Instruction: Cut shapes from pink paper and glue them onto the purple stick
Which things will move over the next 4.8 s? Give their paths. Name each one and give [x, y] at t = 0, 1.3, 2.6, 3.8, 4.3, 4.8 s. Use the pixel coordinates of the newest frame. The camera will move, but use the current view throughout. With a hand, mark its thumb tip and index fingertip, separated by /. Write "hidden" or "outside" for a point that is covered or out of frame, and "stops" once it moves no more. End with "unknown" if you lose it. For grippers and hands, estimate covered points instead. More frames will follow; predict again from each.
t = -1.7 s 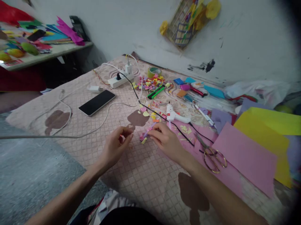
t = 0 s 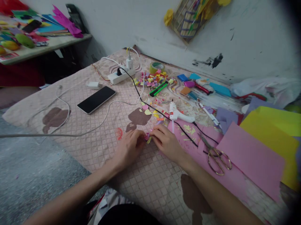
decorated purple stick: [152, 131] [154, 130] [145, 131] [150, 128] stops
left hand: [143, 141]/[145, 138] [139, 139]/[142, 135] [132, 139]/[132, 134] [148, 133]/[149, 124] stops
right hand: [153, 137]/[149, 138] [173, 131]/[173, 131] [245, 124]/[247, 124] [158, 128]/[157, 129] [186, 121]/[185, 125] outside

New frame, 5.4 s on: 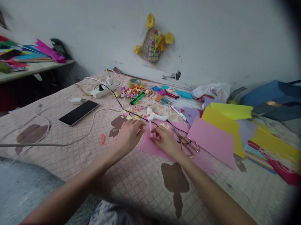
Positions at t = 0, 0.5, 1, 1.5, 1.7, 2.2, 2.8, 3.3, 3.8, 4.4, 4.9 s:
white hot glue gun: [153, 116] [153, 116] [153, 116] [153, 116] [153, 116] [153, 115] [158, 105] stops
left hand: [143, 129]/[145, 127] [145, 119]/[148, 120] [153, 129]/[155, 130] [166, 150]/[168, 151] [169, 156]/[169, 156] [173, 167]/[169, 164] [173, 168]/[169, 166] [171, 167]/[169, 165] [171, 165]/[169, 165] [163, 145]/[163, 147] [131, 107]/[133, 108]
right hand: [152, 137]/[151, 133] [173, 121]/[172, 126] [188, 107]/[188, 109] [185, 108]/[186, 108] [183, 109]/[185, 108] [159, 121]/[160, 117] [158, 113]/[160, 110] [165, 110]/[165, 108] [168, 115]/[168, 115] [159, 110]/[162, 112] [160, 111]/[162, 113]

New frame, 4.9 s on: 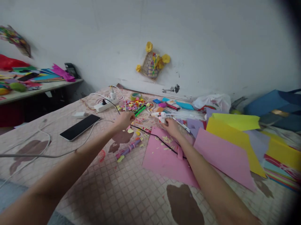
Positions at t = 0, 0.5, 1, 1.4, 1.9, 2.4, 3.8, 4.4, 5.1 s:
white hot glue gun: [161, 117] [162, 117] [161, 117] [162, 116] [163, 115] [161, 117] [163, 113] [167, 112] [164, 113]
left hand: [132, 120]/[134, 121] [138, 121]/[138, 121] [140, 118]/[141, 118] [149, 116]/[147, 116] [154, 114]/[152, 113] [153, 116]/[152, 114] [152, 111]/[153, 111] [154, 118]/[151, 116] [157, 114]/[155, 112]

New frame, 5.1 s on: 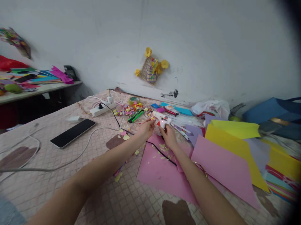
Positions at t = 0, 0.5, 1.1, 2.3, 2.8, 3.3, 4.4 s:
white hot glue gun: [162, 119] [163, 119] [165, 119] [168, 117] [170, 116] [170, 117] [166, 118]
left hand: [154, 120]/[152, 118] [155, 122]/[152, 119] [155, 128]/[155, 125] [148, 129]/[151, 128] [148, 123]/[153, 123] [144, 125]/[148, 125] [145, 120]/[146, 120]
right hand: [161, 128]/[161, 129] [161, 127]/[161, 129] [162, 127]/[164, 130] [165, 125]/[165, 127] [167, 124]/[167, 126] [166, 124]/[166, 126] [164, 126]/[164, 128]

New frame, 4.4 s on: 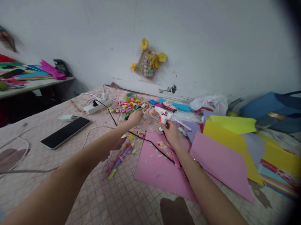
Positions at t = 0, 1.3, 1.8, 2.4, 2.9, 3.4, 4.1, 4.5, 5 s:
white hot glue gun: [164, 115] [164, 115] [162, 117] [156, 119] [155, 120] [156, 122] stops
gold-handled scissors: [195, 163] [195, 163] [195, 163] [195, 163] [195, 163] [195, 163] [186, 165] [191, 163] [207, 158]
left hand: [142, 117]/[143, 117] [141, 118]/[143, 118] [149, 123]/[148, 123] [136, 118]/[135, 119] [130, 123]/[133, 117] [133, 124]/[136, 119] [158, 157]/[155, 159] [171, 194]/[174, 193] [168, 195]/[173, 195]
right hand: [161, 123]/[162, 125] [161, 123]/[162, 124] [160, 124]/[162, 126] [157, 127]/[158, 128] [158, 127]/[159, 127] [172, 128]/[172, 133] [190, 167]/[193, 165] [194, 170]/[198, 168] [203, 162]/[207, 159]

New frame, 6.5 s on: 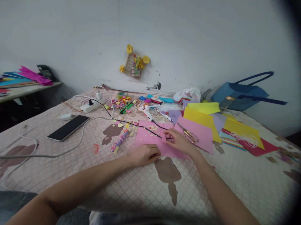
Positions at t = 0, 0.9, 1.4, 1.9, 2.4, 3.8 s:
small pink paper strip: [164, 137] [162, 134] [158, 132] [156, 136] [157, 132] [161, 138]
left hand: [158, 157]/[160, 158] [155, 147]/[158, 138] [155, 139]/[156, 137] [158, 141]/[160, 142] [158, 143]/[154, 136] [160, 146]/[158, 144]
right hand: [167, 140]/[163, 134] [166, 135]/[163, 134] [166, 142]/[159, 130] [164, 143]/[156, 133] [163, 140]/[159, 130] [163, 135]/[164, 136]

